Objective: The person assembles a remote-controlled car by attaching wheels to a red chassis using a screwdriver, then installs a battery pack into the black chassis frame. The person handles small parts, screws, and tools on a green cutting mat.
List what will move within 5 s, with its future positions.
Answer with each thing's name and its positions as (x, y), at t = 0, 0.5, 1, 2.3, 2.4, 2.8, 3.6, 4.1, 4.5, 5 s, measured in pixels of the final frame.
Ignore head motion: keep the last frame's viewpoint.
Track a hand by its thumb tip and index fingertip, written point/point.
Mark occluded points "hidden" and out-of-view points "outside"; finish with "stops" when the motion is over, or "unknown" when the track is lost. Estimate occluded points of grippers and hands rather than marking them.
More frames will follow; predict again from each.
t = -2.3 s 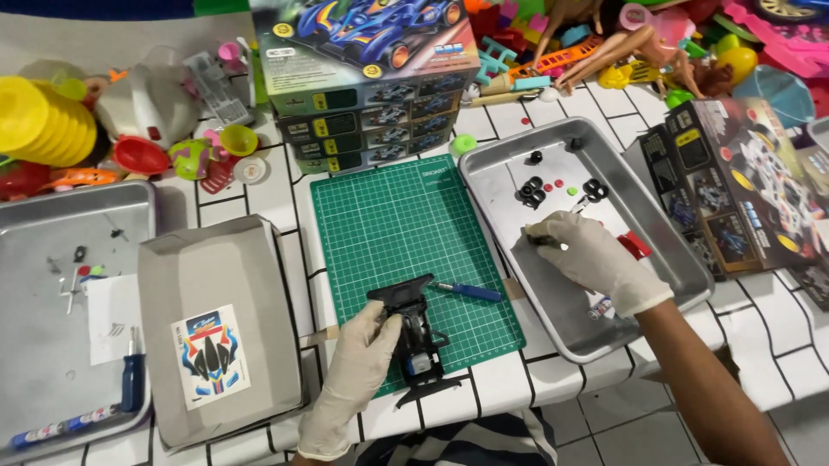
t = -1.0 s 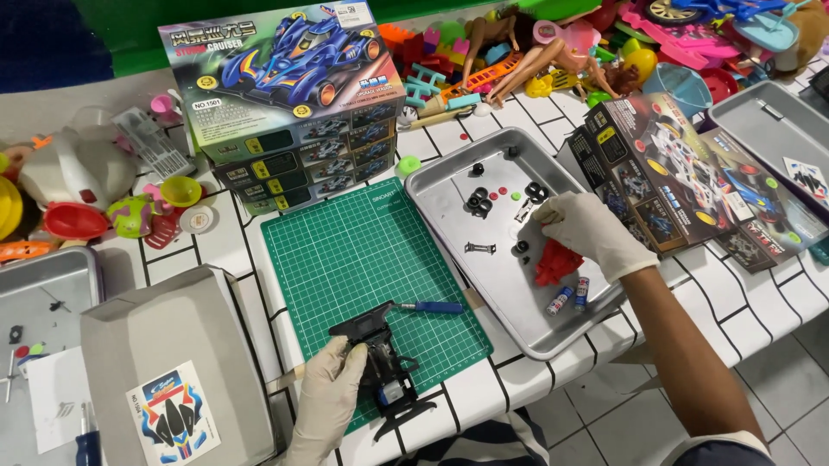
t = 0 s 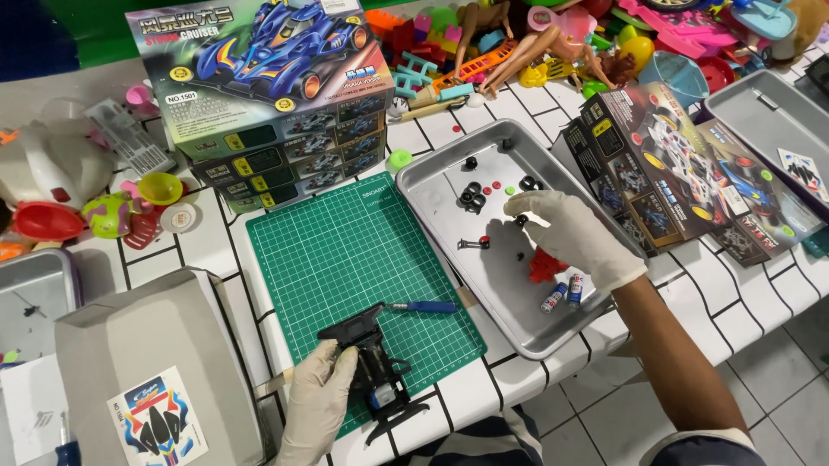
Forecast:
small black plastic bracket: (473, 245) (473, 245) (473, 245) (483, 242) (490, 237) (551, 199) (517, 253) (508, 246) stops
left hand: (354, 351)/(361, 333) (355, 349)/(364, 338) (354, 351)/(346, 338) (352, 346)/(349, 364) (346, 346)/(355, 358) (351, 347)/(335, 372) (351, 345)/(343, 366) (353, 347)/(360, 353) (353, 345)/(344, 367) (353, 346)/(360, 356)
right hand: (533, 228)/(509, 217) (522, 253)/(507, 246) (537, 228)/(514, 201) (502, 248)/(477, 220) (504, 246)/(485, 216) (543, 215)/(536, 178) (517, 263)/(494, 234) (515, 251)/(486, 235) (516, 249)/(488, 227) (521, 249)/(485, 236)

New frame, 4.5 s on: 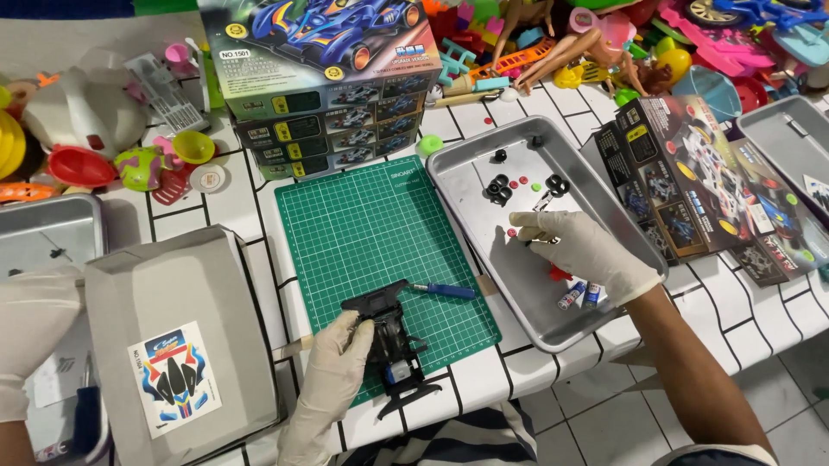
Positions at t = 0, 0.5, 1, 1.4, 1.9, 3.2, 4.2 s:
small black plastic bracket: (541, 238) (538, 238) (491, 257) (443, 278) (404, 319) hidden hidden
left hand: (371, 321)/(361, 341) (373, 322)/(378, 332) (372, 322)/(369, 337) (373, 324)/(357, 348) (372, 329)/(356, 350) (375, 330)/(348, 350) (376, 326)/(362, 346)
right hand: (540, 243)/(514, 219) (545, 243)/(509, 228) (496, 258)/(486, 223) (436, 298)/(431, 264) (399, 321)/(394, 317) (406, 323)/(423, 337) (390, 316)/(394, 284)

